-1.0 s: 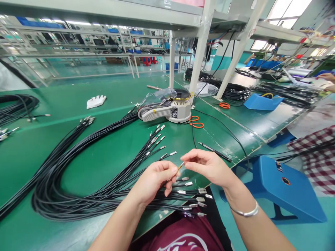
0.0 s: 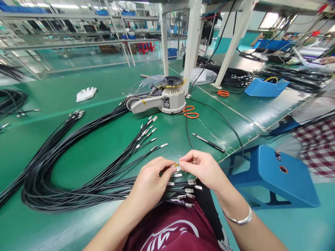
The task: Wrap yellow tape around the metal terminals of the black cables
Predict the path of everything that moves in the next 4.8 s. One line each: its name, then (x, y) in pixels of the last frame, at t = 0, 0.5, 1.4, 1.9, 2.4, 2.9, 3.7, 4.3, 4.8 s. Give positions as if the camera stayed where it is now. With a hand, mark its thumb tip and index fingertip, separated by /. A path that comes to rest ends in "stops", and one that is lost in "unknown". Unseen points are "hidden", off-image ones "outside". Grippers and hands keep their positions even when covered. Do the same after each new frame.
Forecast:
left hand: (175, 168)/(178, 169) (177, 167)/(181, 168) (171, 159)/(175, 164) (175, 168)/(178, 175) (178, 172)/(177, 182) (150, 147)/(152, 150) (153, 151)/(157, 154) unknown
right hand: (179, 164)/(180, 164) (179, 165)/(179, 164) (176, 164)/(175, 162) (181, 165)/(182, 170) (181, 169)/(183, 176) (182, 151)/(179, 155) (166, 118)/(167, 123) (183, 76)/(183, 79) (188, 69)/(186, 72)

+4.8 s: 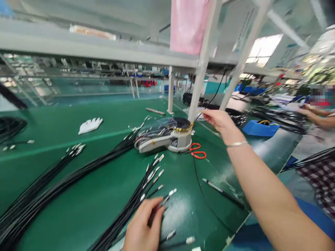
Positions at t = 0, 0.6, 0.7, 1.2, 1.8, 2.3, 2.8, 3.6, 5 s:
black cable with metal terminal: (165, 200) (168, 206) (168, 206) (168, 206) (168, 207) (168, 206) (168, 204) (169, 205) (169, 213)
piece of yellow tape: (202, 112) (173, 211) (172, 212) (171, 211) (171, 212) (171, 213) (168, 205) (169, 207) (168, 212)
left hand: (164, 208)/(165, 203) (165, 211)/(168, 210) (164, 213)/(167, 213) (163, 216)/(171, 215) (163, 217)/(170, 216) (164, 216)/(170, 208) (165, 214)/(168, 210) (165, 212)/(168, 215) (169, 216)/(169, 231)
right hand: (200, 115)/(199, 117) (180, 234)/(175, 211) (179, 236)/(175, 212) (179, 232)/(173, 211) (179, 230)/(174, 213) (180, 230)/(173, 212) (181, 215)/(176, 204) (173, 211)/(173, 217) (172, 214)/(171, 219)

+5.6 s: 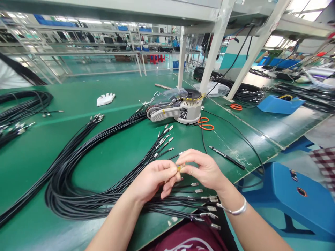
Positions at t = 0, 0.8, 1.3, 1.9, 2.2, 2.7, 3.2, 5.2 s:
black cable with metal terminal: (180, 167) (187, 165) (184, 168) (188, 172) (189, 173) (191, 174) (193, 176) hidden
piece of yellow tape: (180, 167) (188, 165) (188, 166) (190, 172) (191, 172) (192, 174) hidden hidden
left hand: (179, 169)/(177, 180) (180, 169)/(189, 165) (174, 169)/(174, 162) (187, 174)/(187, 178) (188, 175)/(189, 179) (191, 175)/(191, 180) (191, 177)/(193, 182) unknown
right hand: (182, 171)/(178, 164) (188, 161)/(194, 170) (191, 164)/(191, 169) (194, 170)/(194, 175) (194, 171)/(194, 175) (196, 173)/(194, 177) (196, 176)/(195, 179) (204, 90)/(203, 93)

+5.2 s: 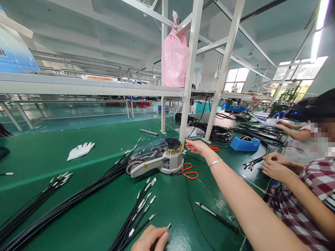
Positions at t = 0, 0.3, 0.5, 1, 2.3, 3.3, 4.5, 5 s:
black cable with metal terminal: hidden hidden (162, 215) (168, 220) (168, 217) (171, 220) (174, 224) (175, 227)
piece of yellow tape: hidden hidden (196, 148) (171, 231) (170, 225) (169, 224) (172, 226) (173, 229)

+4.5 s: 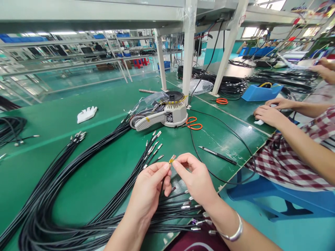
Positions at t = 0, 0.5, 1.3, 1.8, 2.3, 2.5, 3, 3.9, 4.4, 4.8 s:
black cable with metal terminal: (172, 159) (173, 161) (177, 173) (180, 168) (187, 174) (190, 178) (194, 180) (199, 179) (201, 181) (202, 183)
piece of yellow tape: (171, 161) (172, 163) (177, 174) (180, 168) (190, 172) (191, 178) (195, 179) (199, 179) (201, 181) hidden
left hand: (172, 164)/(171, 173) (172, 165)/(172, 174) (179, 180)/(177, 191) (180, 172)/(178, 176) (182, 181)/(183, 191) (188, 181)/(188, 194) (194, 183)/(192, 197) (203, 182)/(199, 193) (200, 183)/(198, 197) (202, 183)/(200, 198)
right hand: (175, 163)/(175, 167) (177, 165)/(177, 171) (178, 175)/(177, 171) (188, 165)/(183, 160) (194, 174)/(192, 171) (196, 178)/(193, 174) (199, 180)/(196, 177) (202, 181)/(199, 178) (204, 180)/(205, 183) (203, 183)/(204, 187)

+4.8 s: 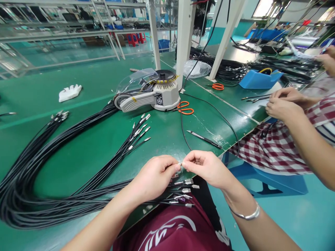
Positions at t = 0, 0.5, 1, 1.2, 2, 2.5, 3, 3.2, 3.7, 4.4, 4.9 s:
black cable with metal terminal: (181, 165) (181, 175) hidden hidden hidden hidden hidden hidden hidden hidden hidden
black cable with metal terminal: (147, 139) (147, 139) (149, 140) (149, 144) (149, 147) (146, 143) stops
piece of yellow tape: hidden hidden hidden hidden hidden (162, 83) (145, 151) (145, 149) stops
left hand: (181, 164)/(178, 177) (171, 166)/(172, 172) (144, 143)/(148, 142) (144, 147)/(149, 145) (144, 153)/(148, 149) (139, 151)/(143, 145) (140, 153)/(143, 153) (139, 155)/(144, 153) (137, 156)/(145, 151) (136, 156)/(144, 148) (139, 153)/(142, 146)
right hand: (182, 164)/(184, 168) (186, 175)/(189, 181) (168, 142)/(168, 146) (148, 143)/(151, 146) (163, 76)/(162, 87) (162, 85)/(161, 87) (144, 150)/(147, 154) stops

